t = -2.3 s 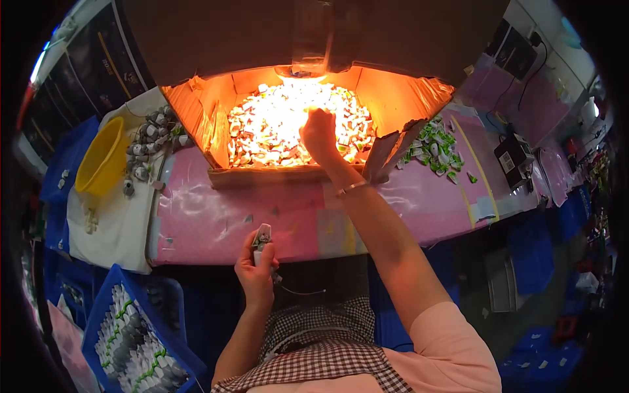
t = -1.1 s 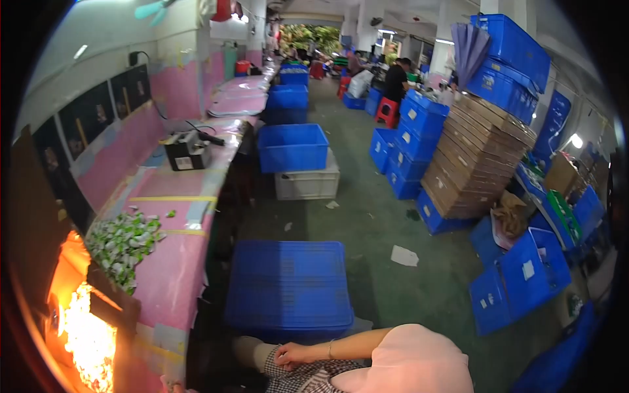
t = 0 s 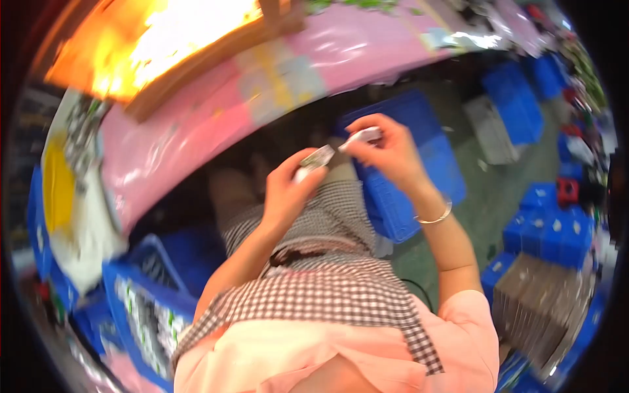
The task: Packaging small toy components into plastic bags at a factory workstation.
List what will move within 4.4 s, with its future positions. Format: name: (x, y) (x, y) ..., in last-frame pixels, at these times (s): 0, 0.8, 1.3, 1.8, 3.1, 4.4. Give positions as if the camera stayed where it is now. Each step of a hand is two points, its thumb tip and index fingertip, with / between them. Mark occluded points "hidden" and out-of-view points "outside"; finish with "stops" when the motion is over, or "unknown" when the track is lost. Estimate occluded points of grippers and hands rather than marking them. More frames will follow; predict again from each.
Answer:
grey and white toy arm: (313, 164) (281, 165) (241, 156) (233, 183) (248, 216) (139, 354)
white and purple toy hand: (364, 137) (305, 138) (247, 117) (228, 137) (245, 162) (106, 335)
green and white forearm cover: hidden hidden (377, 14) (251, 181) (248, 205) hidden
left hand: (321, 172)/(317, 157) (286, 172)/(281, 154) (246, 153)/(244, 141) (240, 177)/(228, 163) (263, 223)/(236, 194) (125, 345)/(127, 338)
right hand: (346, 148)/(348, 135) (317, 128)/(308, 108) (371, 22)/(370, 10) (255, 186)/(242, 162) (248, 192)/(239, 177) (147, 265)/(125, 269)

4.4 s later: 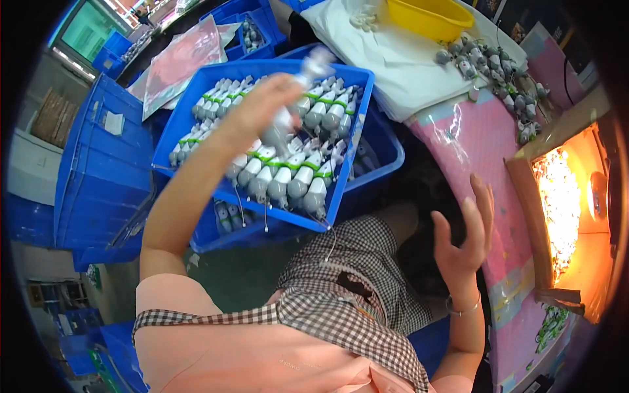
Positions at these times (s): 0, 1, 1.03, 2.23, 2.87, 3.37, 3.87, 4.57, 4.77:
grey and white toy arm: hidden (515, 173) (518, 187) (467, 296) (463, 287) (462, 280) (476, 242) (461, 272) (457, 282)
left hand: (303, 94)/(307, 96) (511, 187)/(523, 160) (514, 205)/(525, 181) (463, 303)/(472, 290) (461, 299)/(471, 285) (463, 289)/(474, 275) (481, 251)/(484, 239) (463, 283)/(467, 273) (457, 293)/(465, 282)
right hand: (444, 213)/(457, 195) (522, 163)/(528, 157) (530, 179)/(537, 173) (486, 300)/(485, 294) (475, 296)/(479, 295) (476, 281)/(477, 282) (565, 216)/(561, 216) (485, 292)/(487, 286) (474, 296)/(479, 291)

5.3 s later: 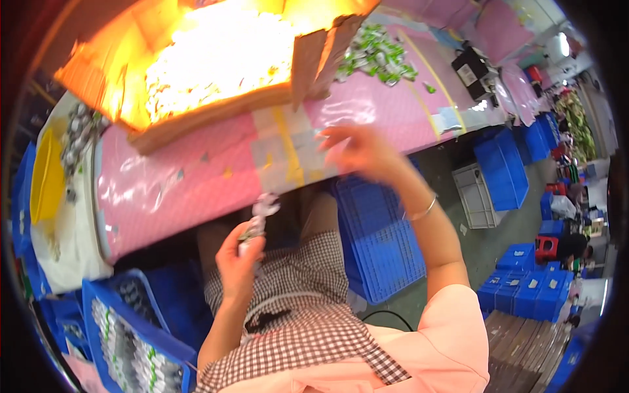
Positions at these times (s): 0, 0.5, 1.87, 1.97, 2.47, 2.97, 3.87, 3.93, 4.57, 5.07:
grey and white toy arm: (251, 238) (236, 239) hidden hidden (283, 268) (296, 270) (244, 306) (237, 316) (215, 360) (130, 378)
white and purple toy hand: (265, 205) (242, 206) (285, 208) (283, 214) (290, 226) (314, 229) (243, 264) (229, 275) (214, 345) (118, 362)
green and white forearm cover: hidden hidden hidden hidden (308, 263) (308, 266) (243, 298) (235, 308) hidden hidden
left hand: (260, 240)/(253, 223) (239, 239)/(235, 224) (292, 258)/(294, 234) (291, 262)/(292, 239) (293, 277)/(288, 247) (310, 282)/(294, 251) (257, 314)/(238, 287) (245, 316)/(231, 296) (218, 365)/(221, 360) (133, 377)/(127, 371)
right hand: (337, 160)/(328, 143) (392, 77)/(400, 72) (291, 275)/(299, 249) (288, 273)/(294, 250) (305, 279)/(312, 249) (308, 280)/(312, 247) (249, 281)/(237, 266) (236, 289)/(224, 278) (229, 346)/(212, 346) (165, 272)/(141, 269)

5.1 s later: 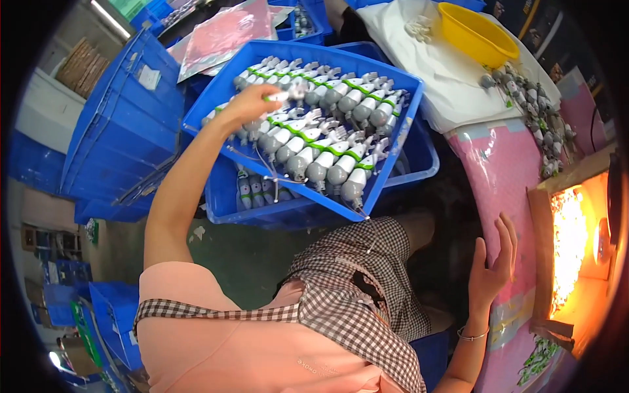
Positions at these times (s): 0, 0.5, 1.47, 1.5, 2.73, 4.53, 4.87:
grey and white toy arm: hidden hidden (477, 289) (473, 297) (453, 299) (468, 269) (450, 300)
white and purple toy hand: hidden hidden hidden hidden hidden (504, 291) (469, 317)
left hand: (280, 106)/(281, 96) (275, 106)/(274, 95) (486, 301)/(483, 293) (479, 311)/(477, 301) (454, 309)/(458, 301) (471, 280)/(475, 271) (447, 311)/(457, 302)
right hand: (483, 240)/(496, 224) (511, 138)/(514, 129) (503, 303)/(504, 290) (500, 313)/(501, 301) (459, 316)/(468, 314) (519, 283)/(521, 277) (462, 315)/(467, 312)

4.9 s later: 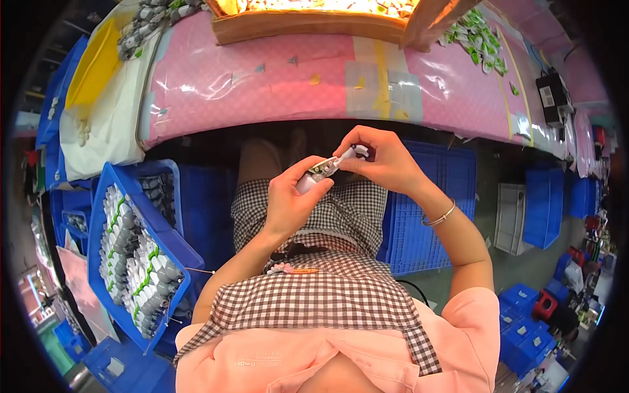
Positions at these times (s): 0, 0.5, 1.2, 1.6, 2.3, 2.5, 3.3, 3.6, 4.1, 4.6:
grey and white toy arm: (316, 175) (324, 172) (323, 155) (298, 166) (302, 168) (305, 167) (297, 188) (271, 225) (235, 276) (94, 257)
white and purple toy hand: (353, 152) (352, 150) (333, 102) (311, 122) (315, 118) (325, 119) (319, 145) (278, 172) (249, 229) (82, 233)
green and white forearm cover: hidden hidden (441, 92) (313, 165) (317, 158) (316, 159) (301, 179) hidden hidden hidden
left hand: (328, 182)/(325, 164) (328, 177)/(328, 161) (324, 142)/(326, 134) (308, 163)/(301, 148) (317, 175)/(299, 144) (320, 178)/(302, 146) (309, 200)/(300, 169) (272, 196)/(284, 194) (237, 244)/(248, 244) (99, 244)/(98, 240)
right hand: (343, 163)/(345, 152) (418, 115)/(418, 104) (434, 96)/(435, 84) (315, 178)/(312, 144) (317, 177)/(321, 139) (316, 177)/(320, 138) (312, 164)/(308, 148) (281, 185)/(272, 175) (261, 232)/(245, 227) (238, 141)/(217, 130)

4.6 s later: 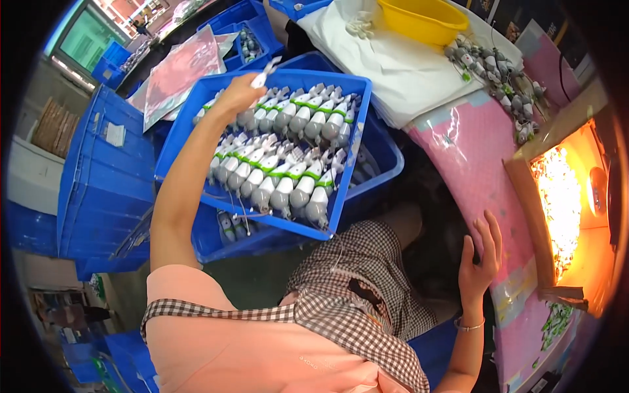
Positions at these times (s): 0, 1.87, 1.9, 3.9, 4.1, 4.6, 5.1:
grey and white toy arm: hidden (467, 289) (464, 289) (469, 226) (478, 242) (466, 258) (461, 291)
white and purple toy hand: hidden hidden hidden hidden hidden (496, 278) (485, 306)
left hand: (271, 93)/(270, 88) (470, 300)/(475, 291) (469, 301)/(475, 291) (480, 239)/(484, 226) (478, 238)/(481, 228) (469, 268)/(473, 258) (461, 301)/(471, 290)
right hand: (471, 237)/(478, 222) (489, 302)/(486, 295) (490, 297)/(487, 291) (554, 228)/(549, 234) (541, 208)/(544, 214) (487, 277)/(491, 273) (476, 299)/(482, 299)

